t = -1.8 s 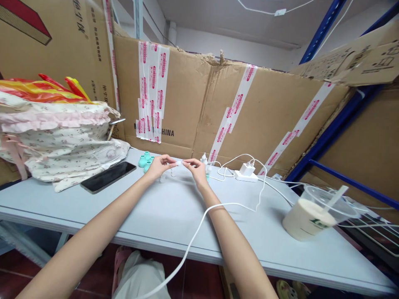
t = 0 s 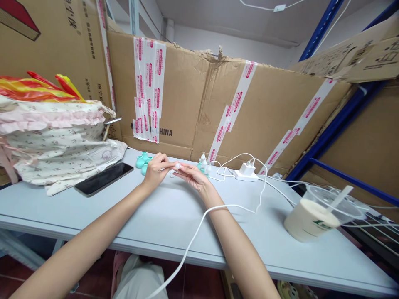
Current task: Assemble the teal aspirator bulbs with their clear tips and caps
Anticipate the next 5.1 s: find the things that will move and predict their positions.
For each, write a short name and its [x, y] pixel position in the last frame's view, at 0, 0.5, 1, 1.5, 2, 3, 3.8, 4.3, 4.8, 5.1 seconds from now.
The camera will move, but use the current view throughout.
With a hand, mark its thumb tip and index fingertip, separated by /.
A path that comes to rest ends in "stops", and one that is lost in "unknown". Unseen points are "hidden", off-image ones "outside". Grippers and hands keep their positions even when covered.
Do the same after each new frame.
clear aspirator cup: [160, 179] [160, 179] [160, 179] [158, 174] [169, 163] [171, 164] [174, 169] [176, 169] [175, 162] [177, 166]
left hand: [174, 164]/[179, 164] [175, 167]/[182, 167] [173, 169]/[173, 149] [163, 184]/[163, 176] [174, 169]/[177, 165] [176, 166]/[176, 164] [178, 169]/[178, 167] [180, 171]/[180, 168] [178, 164]/[178, 161] [178, 167]/[179, 164]
right hand: [180, 167]/[177, 164] [180, 169]/[178, 166] [185, 159]/[179, 160] [187, 160]/[183, 163] [180, 163]/[182, 162] [179, 164]/[180, 162] [179, 168]/[183, 169] [182, 169]/[184, 171] [182, 162]/[178, 159] [185, 167]/[182, 171]

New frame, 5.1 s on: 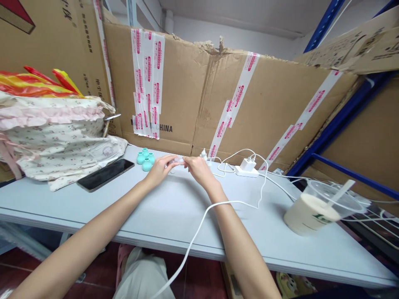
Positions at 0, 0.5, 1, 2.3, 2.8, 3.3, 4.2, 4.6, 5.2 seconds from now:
translucent white aspirator tip: [181, 161] [181, 165] [180, 158] [184, 160] [185, 159] [184, 165] [185, 175] [186, 167] [186, 152]
clear aspirator cup: [176, 161] [176, 166] [173, 160] [179, 163] [180, 161] [178, 166] [180, 176] [180, 169] [182, 157]
teal aspirator bulb: [147, 166] [147, 166] [147, 166] [158, 152] [173, 167] [171, 167] [174, 174] [172, 170] [176, 161]
left hand: [178, 163]/[179, 159] [179, 166]/[180, 163] [177, 163]/[177, 159] [158, 152]/[157, 147] [177, 164]/[176, 162] [175, 169]/[172, 167] [180, 181]/[175, 176] [180, 174]/[177, 169] [165, 155]/[170, 148]
right hand: [185, 163]/[182, 167] [183, 165]/[180, 171] [178, 159]/[176, 158] [177, 161]/[178, 158] [181, 158]/[182, 155] [177, 166]/[178, 165] [178, 178]/[183, 177] [178, 169]/[181, 161] [178, 163]/[177, 159]

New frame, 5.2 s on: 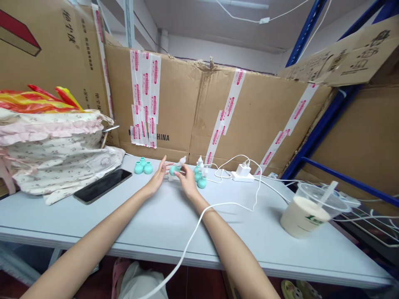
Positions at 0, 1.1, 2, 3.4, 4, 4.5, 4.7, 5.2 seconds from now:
translucent white aspirator tip: [183, 160] [179, 171] [175, 168] [181, 167] hidden hidden hidden hidden
clear aspirator cup: [180, 165] [176, 174] [173, 173] [177, 172] hidden hidden hidden hidden
teal aspirator bulb: [174, 169] [165, 186] [167, 182] [171, 181] [188, 182] [188, 182] [187, 182] [190, 179]
left hand: [162, 163]/[167, 156] [177, 178]/[174, 182] [177, 172]/[175, 179] [176, 175]/[178, 171] [158, 182]/[157, 174] [161, 174]/[160, 171] [156, 161]/[155, 161] [153, 158]/[155, 159]
right hand: [176, 171]/[175, 167] [180, 166]/[175, 164] [176, 167]/[174, 166] [182, 163]/[182, 165] [193, 161]/[193, 164] [190, 164]/[190, 164] [188, 166]/[189, 166] [191, 166]/[190, 165]

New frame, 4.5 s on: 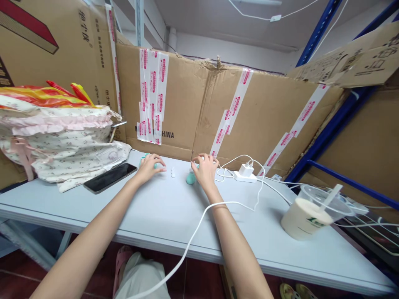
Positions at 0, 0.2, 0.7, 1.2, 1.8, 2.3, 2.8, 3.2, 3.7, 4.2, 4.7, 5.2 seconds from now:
teal aspirator bulb: [191, 179] [190, 178] [193, 176] [198, 178] [204, 180] stops
translucent aspirator cap: [159, 164] [155, 158] [156, 157] [158, 159] [162, 164] [157, 156] [155, 155] [153, 153] [160, 157] [166, 164] stops
left hand: [165, 169]/[164, 167] [161, 157]/[160, 157] [158, 154]/[160, 155] [162, 160]/[161, 156] [166, 167]/[167, 161] [158, 156]/[156, 153] [158, 157]/[156, 154] [156, 155]/[153, 152] [162, 160]/[159, 155] [170, 167]/[169, 161] [168, 163]/[170, 161] [167, 162]/[169, 159]
right hand: [193, 162]/[194, 162] [191, 164]/[193, 164] [195, 163]/[194, 162] [189, 165]/[186, 161] [175, 171]/[173, 168] [173, 165]/[171, 165] [166, 168]/[165, 169] [164, 171]/[164, 173] [168, 162]/[168, 162] stops

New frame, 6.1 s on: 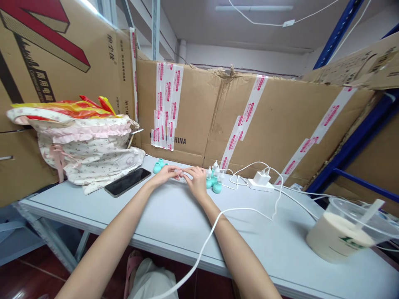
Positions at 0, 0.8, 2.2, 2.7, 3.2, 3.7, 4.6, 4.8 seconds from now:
translucent aspirator cap: [178, 172] [172, 180] [185, 179] [189, 179] [189, 181] [182, 173] [193, 175] [193, 179]
left hand: [183, 173]/[184, 173] [175, 188]/[176, 186] [184, 182]/[189, 178] [190, 187]/[191, 187] [188, 186]/[192, 185] [185, 174]/[185, 168] [193, 179]/[191, 171] [194, 182]/[192, 167]
right hand: [184, 173]/[181, 168] [182, 172]/[181, 171] [195, 172]/[191, 172] [194, 174]/[190, 173] [195, 175]/[192, 174] [178, 208]/[179, 205] [199, 175]/[199, 175] [198, 175]/[197, 176]

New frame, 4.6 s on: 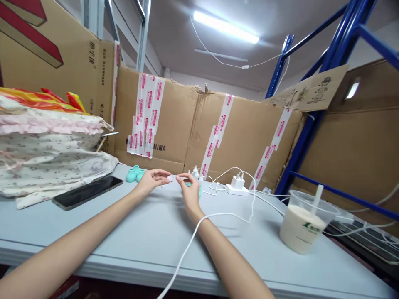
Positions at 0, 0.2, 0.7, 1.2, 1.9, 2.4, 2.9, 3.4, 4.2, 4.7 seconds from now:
translucent aspirator cap: [171, 178] [171, 182] [171, 182] [171, 183] [172, 184] [173, 187] stops
left hand: [170, 181]/[169, 175] [171, 184]/[170, 171] [172, 183]/[170, 175] [171, 182]/[172, 182] [172, 182]/[173, 182] [173, 187]/[171, 184] [173, 188]/[171, 184] [172, 187]/[171, 184] stops
right hand: [177, 177]/[177, 178] [176, 177]/[175, 179] [174, 179]/[174, 180] [174, 184]/[172, 182] [173, 183]/[173, 183] [173, 184]/[175, 185] [173, 183]/[174, 185] [173, 185]/[174, 183] [173, 187]/[171, 186] [174, 189]/[170, 187]

